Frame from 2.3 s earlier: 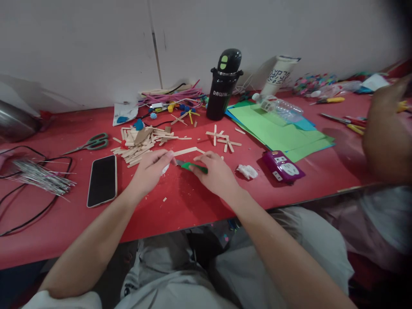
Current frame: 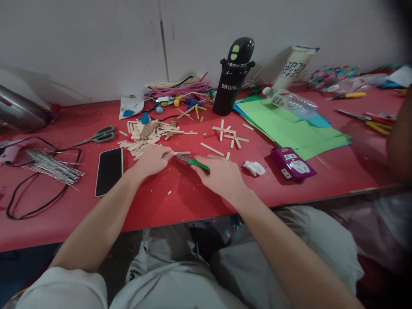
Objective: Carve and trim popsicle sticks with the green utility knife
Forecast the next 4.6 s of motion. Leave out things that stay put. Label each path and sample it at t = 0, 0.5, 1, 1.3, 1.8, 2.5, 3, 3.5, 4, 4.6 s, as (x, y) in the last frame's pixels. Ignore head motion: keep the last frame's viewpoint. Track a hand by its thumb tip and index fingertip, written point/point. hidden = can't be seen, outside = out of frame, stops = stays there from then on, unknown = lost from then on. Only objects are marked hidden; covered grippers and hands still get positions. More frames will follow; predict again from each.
green utility knife: (196, 163) (194, 164) (195, 164) (196, 162) (194, 165) (200, 162) (201, 166) (204, 164) (202, 166) (199, 162)
right hand: (195, 166)/(194, 160) (195, 167)/(194, 162) (197, 167)/(195, 160) (198, 165)/(194, 159) (195, 168)/(195, 162) (194, 163)/(194, 162) (196, 167)/(205, 170) (196, 163)/(205, 172) (196, 166)/(205, 170) (196, 165)/(204, 165)

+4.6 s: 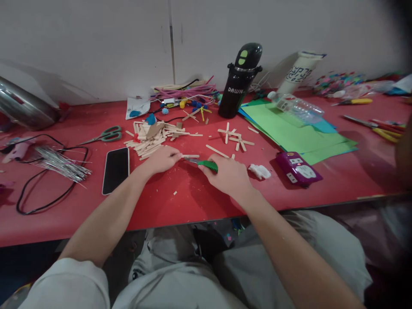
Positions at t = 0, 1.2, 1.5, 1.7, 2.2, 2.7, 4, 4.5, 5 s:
green utility knife: (205, 163) (222, 159) (203, 160) (202, 162) (200, 161) (204, 164) (203, 166) (201, 167) (198, 167)
right hand: (202, 166)/(210, 166) (213, 160)/(220, 166) (205, 162)/(213, 173) (205, 165)/(208, 173) (203, 163)/(206, 172) (206, 175)/(205, 171) (206, 172)/(199, 157) (206, 173)/(197, 157) (205, 177)/(197, 159)

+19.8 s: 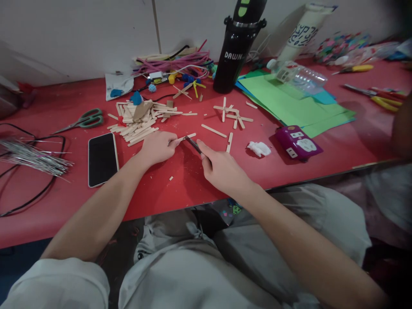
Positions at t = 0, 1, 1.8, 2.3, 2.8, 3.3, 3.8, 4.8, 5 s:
green utility knife: (198, 149) (197, 147) (204, 149) (204, 149) (202, 146) (200, 144) (198, 145) (208, 142) (212, 133)
wooden popsicle stick: (186, 137) (186, 137) (186, 136) (187, 137) (187, 138) (186, 137) (186, 137) (186, 136) (177, 115)
left hand: (177, 141)/(172, 150) (177, 142)/(173, 150) (180, 139)/(169, 149) (180, 140)/(170, 149) (180, 141)/(171, 151) (180, 141)/(172, 150) (180, 141)/(171, 150) (179, 138)/(168, 147) (169, 123)/(162, 135)
right hand: (206, 160)/(199, 142) (207, 157)/(198, 142) (206, 153)/(202, 152) (208, 154)/(211, 156) (209, 152)/(212, 153) (205, 149)/(209, 151) (204, 150)/(208, 152) (203, 145)/(204, 150) (205, 143)/(211, 147)

